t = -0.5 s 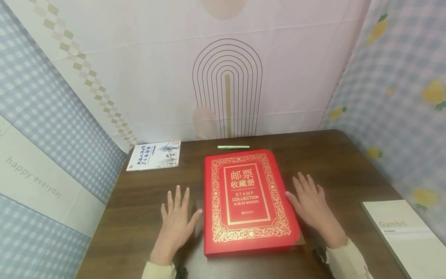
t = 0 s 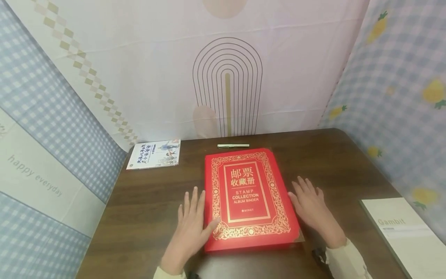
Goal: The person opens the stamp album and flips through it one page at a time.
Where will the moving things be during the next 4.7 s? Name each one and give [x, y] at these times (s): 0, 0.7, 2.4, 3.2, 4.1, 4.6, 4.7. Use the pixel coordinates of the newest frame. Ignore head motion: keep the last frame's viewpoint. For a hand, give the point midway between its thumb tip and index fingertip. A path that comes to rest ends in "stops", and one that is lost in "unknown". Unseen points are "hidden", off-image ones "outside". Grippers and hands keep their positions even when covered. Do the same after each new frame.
red stamp album binder: [247, 197] [247, 197] [241, 191] [227, 194] [205, 201] [199, 202] [197, 202]
left hand: [214, 205] [242, 227] [238, 230] [220, 223] [194, 233] unknown
right hand: [292, 188] [290, 193] [277, 206] [281, 209] [281, 213] stops

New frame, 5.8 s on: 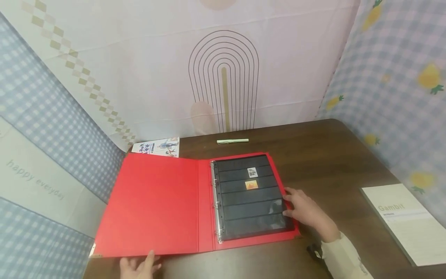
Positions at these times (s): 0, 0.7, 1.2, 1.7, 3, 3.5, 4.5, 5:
left hand: [144, 248] [149, 246] [170, 232] [191, 217] [198, 215] stops
right hand: [283, 206] [283, 206] [283, 205] [283, 205] [258, 161] [258, 166] stops

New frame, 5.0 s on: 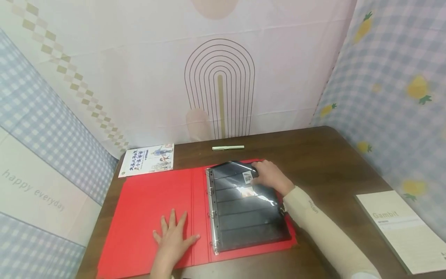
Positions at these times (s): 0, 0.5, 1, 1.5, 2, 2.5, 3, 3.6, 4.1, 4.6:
black album page with white and orange stamps: [246, 204] [247, 203] [247, 202] [247, 200] [247, 201] [247, 199] [244, 196] [238, 194] [227, 194] [216, 196]
right hand: [253, 176] [253, 171] [258, 168] [266, 160] [266, 170] [262, 170] [255, 160] [242, 157] [232, 162] [221, 172]

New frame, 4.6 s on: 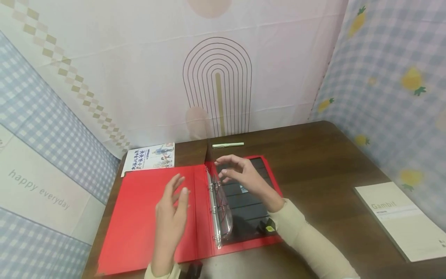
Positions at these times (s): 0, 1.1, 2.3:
black album page with white and orange stamps: [215, 190] [202, 189] [189, 196]
left hand: [187, 181] [197, 178] [176, 184]
right hand: [220, 168] [220, 183] unknown

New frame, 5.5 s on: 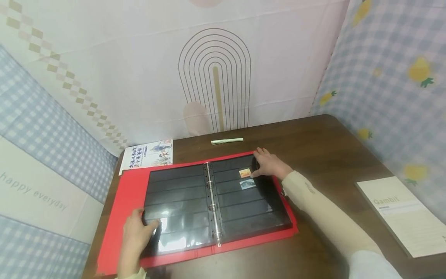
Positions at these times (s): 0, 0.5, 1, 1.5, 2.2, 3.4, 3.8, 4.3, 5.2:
left hand: [152, 214] [157, 220] [160, 221] [168, 216] [190, 224] stops
right hand: [253, 163] [253, 167] [253, 167] [253, 168] [251, 171] [255, 158] [263, 151] [261, 161] [258, 159]

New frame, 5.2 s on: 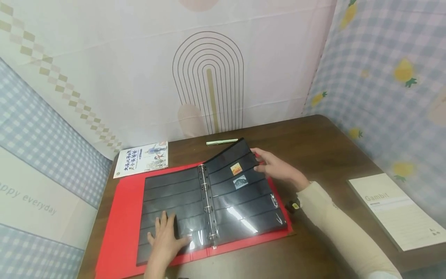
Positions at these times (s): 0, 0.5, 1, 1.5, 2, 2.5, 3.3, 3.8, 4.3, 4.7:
black album page with orange and light blue stamps: [242, 193] [239, 189] [232, 187] [227, 188] [218, 191] [209, 190] [198, 187] [196, 188] [193, 188] [191, 189]
left hand: [184, 225] [184, 224] [183, 208] [190, 189] [205, 171] [210, 170] [197, 181] [192, 180] [189, 178] [187, 175]
right hand: [253, 158] [246, 149] [236, 149] [229, 152] [219, 157] [211, 170] [222, 174] [243, 175] [246, 177] [246, 177]

